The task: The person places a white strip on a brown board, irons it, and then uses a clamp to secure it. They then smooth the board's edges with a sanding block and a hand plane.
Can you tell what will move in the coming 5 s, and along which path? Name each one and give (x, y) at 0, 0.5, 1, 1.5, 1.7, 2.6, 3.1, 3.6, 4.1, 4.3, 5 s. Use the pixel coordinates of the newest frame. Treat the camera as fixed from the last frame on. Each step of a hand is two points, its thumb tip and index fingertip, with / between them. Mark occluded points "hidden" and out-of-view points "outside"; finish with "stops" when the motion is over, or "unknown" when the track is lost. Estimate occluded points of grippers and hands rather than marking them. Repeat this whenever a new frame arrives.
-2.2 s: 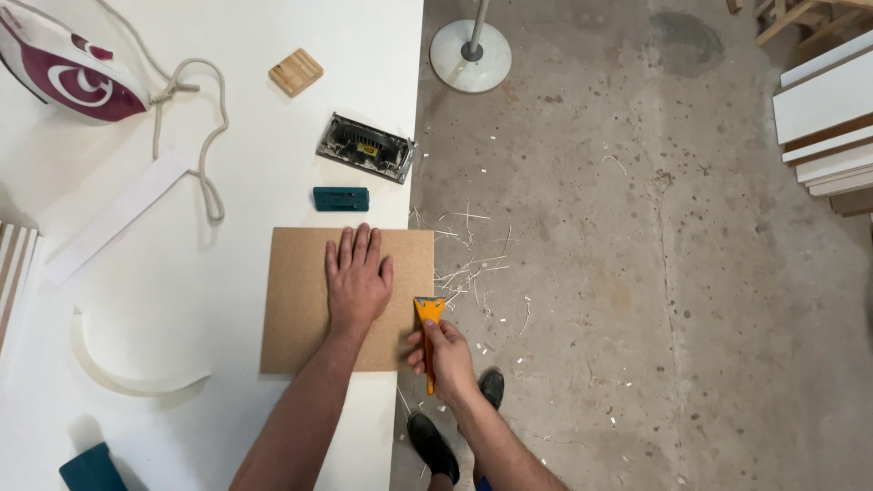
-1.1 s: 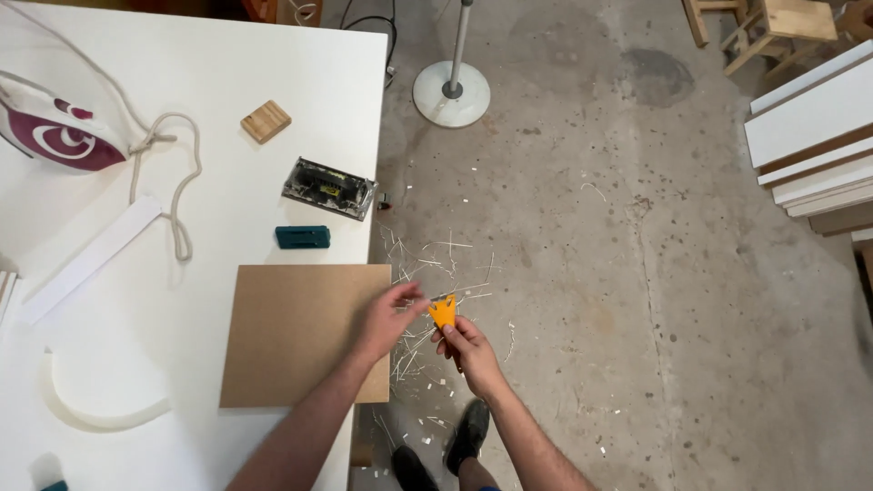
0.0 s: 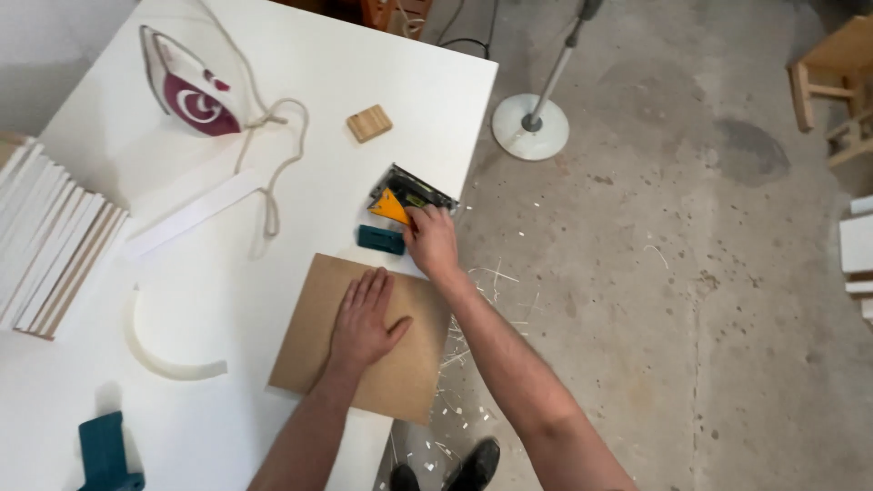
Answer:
orange scraper: (398, 213) (364, 215) stops
black hand sanding block: (413, 195) (410, 199) (445, 427) (443, 378) (456, 324) (450, 299) (444, 325) (446, 386) (439, 408) (452, 305) (436, 361)
right hand: (408, 226)/(408, 209) (406, 195)/(416, 179) (461, 415)/(462, 406) (451, 365)/(454, 363) (465, 318)/(471, 320) (451, 282)/(463, 291) (442, 313)/(456, 322) (458, 368)/(459, 369) (450, 394)/(452, 397) (457, 299)/(467, 309) (431, 353)/(448, 361)

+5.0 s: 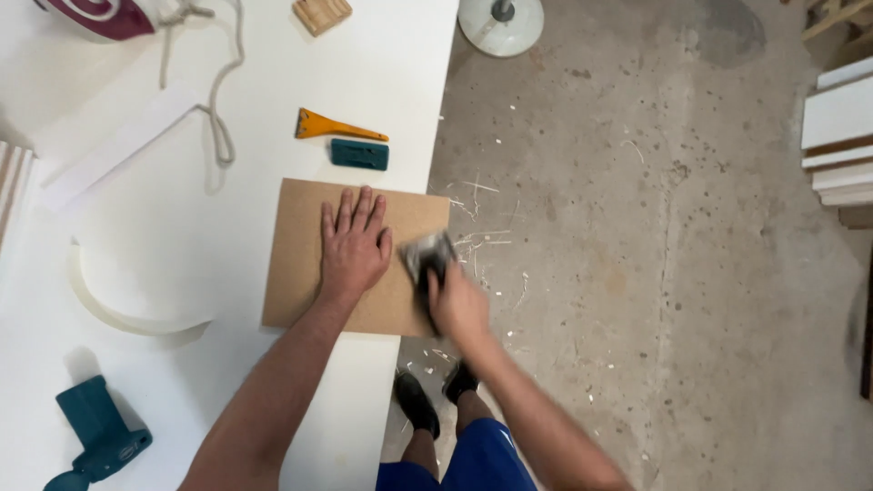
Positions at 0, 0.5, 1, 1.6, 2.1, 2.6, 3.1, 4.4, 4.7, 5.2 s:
black hand sanding block: (432, 280) (449, 232) (443, 228) (410, 81) stops
brown square board: (357, 256) (357, 256) (357, 256) (357, 256) (357, 256) (357, 256) (353, 259) (365, 275) (356, 263) (356, 263)
left hand: (389, 231)/(385, 198) (389, 231)/(385, 197) (388, 229)/(383, 196) (384, 231)/(381, 197) (381, 228)/(382, 197) (382, 229)/(382, 197) (303, 233)/(262, 219) (387, 244)/(381, 214) (416, 237)/(393, 201) (412, 234)/(389, 197)
right hand: (428, 272)/(446, 278) (459, 214)/(463, 221) (447, 210)/(458, 221) (402, 57)/(418, 56) (428, 261)/(410, 224) (471, 441)/(441, 418) (424, 284)/(424, 276) (424, 273)/(424, 264) (432, 243)/(444, 251) (352, 157)/(347, 123)

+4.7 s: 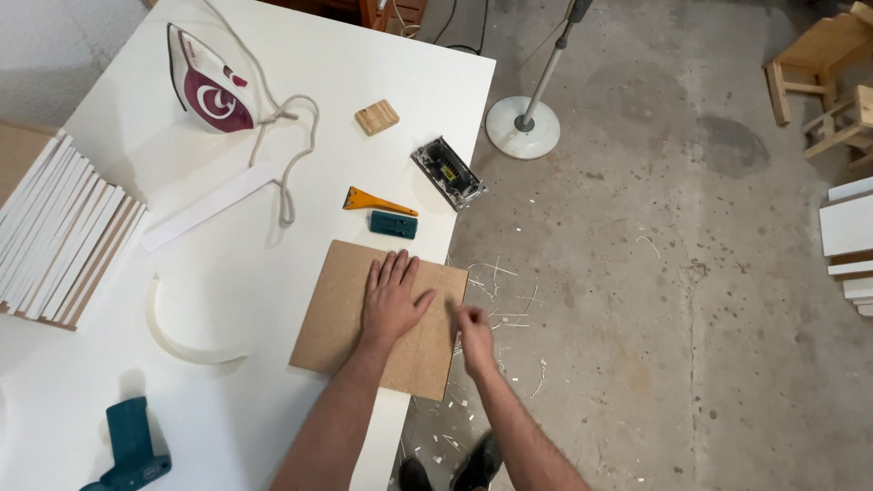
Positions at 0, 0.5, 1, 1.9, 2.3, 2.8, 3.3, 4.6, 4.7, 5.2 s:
small teal edge trimmer: (393, 224) (390, 213) (452, 407) (458, 339) (473, 269) (513, 301) (448, 403) (521, 249) (504, 277) (429, 232)
right hand: (448, 299)/(459, 310) (388, 222)/(386, 195) (458, 398)/(457, 384) (460, 329)/(464, 316) (474, 259)/(476, 250) (516, 288)/(523, 284) (455, 392)/(453, 379) (524, 236)/(527, 238) (508, 262)/(501, 258) (425, 233)/(427, 217)

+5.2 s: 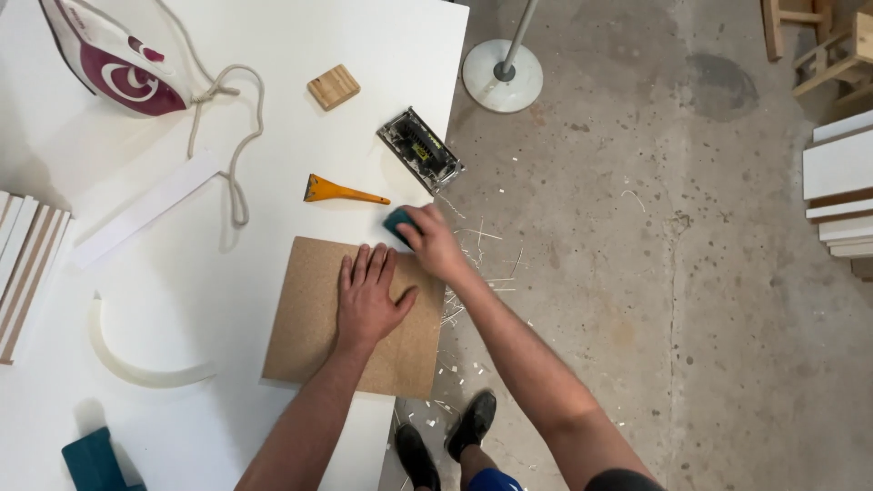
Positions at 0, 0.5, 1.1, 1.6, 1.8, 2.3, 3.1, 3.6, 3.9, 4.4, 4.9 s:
black hand sanding block: (420, 150) (415, 148) (457, 366) (445, 301) (435, 386) (438, 341) (428, 367) (446, 317) (439, 384) (443, 314) (445, 278)
small teal edge trimmer: (404, 226) (350, 223) stops
left hand: (415, 289)/(393, 250) (416, 291)/(394, 252) (413, 287)/(393, 251) (406, 282)/(393, 254) (404, 280)/(393, 252) (405, 280)/(395, 254) (395, 275)/(395, 253) stops
right hand: (400, 226)/(401, 207) (408, 140)/(423, 132) (472, 355)/(476, 347) (456, 287)/(461, 279) (445, 378)/(448, 364) (446, 336)/(455, 331) (428, 367)/(441, 362) (454, 307)/(460, 299) (453, 364)/(453, 352) (451, 303)/(459, 301) (445, 264)/(456, 268)

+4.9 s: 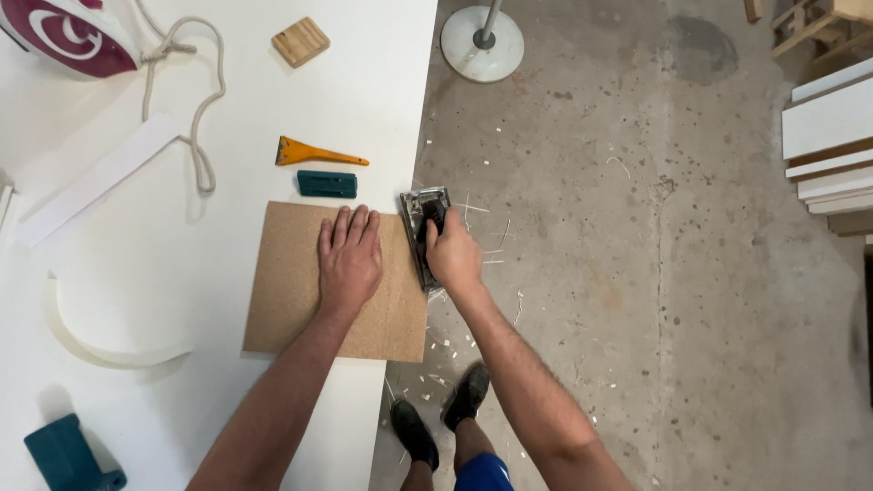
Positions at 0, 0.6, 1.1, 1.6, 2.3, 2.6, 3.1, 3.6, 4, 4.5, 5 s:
black hand sanding block: (431, 237) (418, 352) (436, 317) (442, 239) (426, 288) (421, 353) (420, 322) (425, 254) (429, 284) (440, 233) (431, 262)
right hand: (431, 222)/(442, 227) (417, 354)/(433, 345) (444, 304)/(447, 300) (451, 225)/(452, 227) (427, 281)/(441, 286) (420, 353)/(435, 345) (416, 323)/(432, 316) (421, 246)/(436, 249) (436, 271)/(446, 275) (450, 217)/(450, 225) (436, 251)/(447, 253)

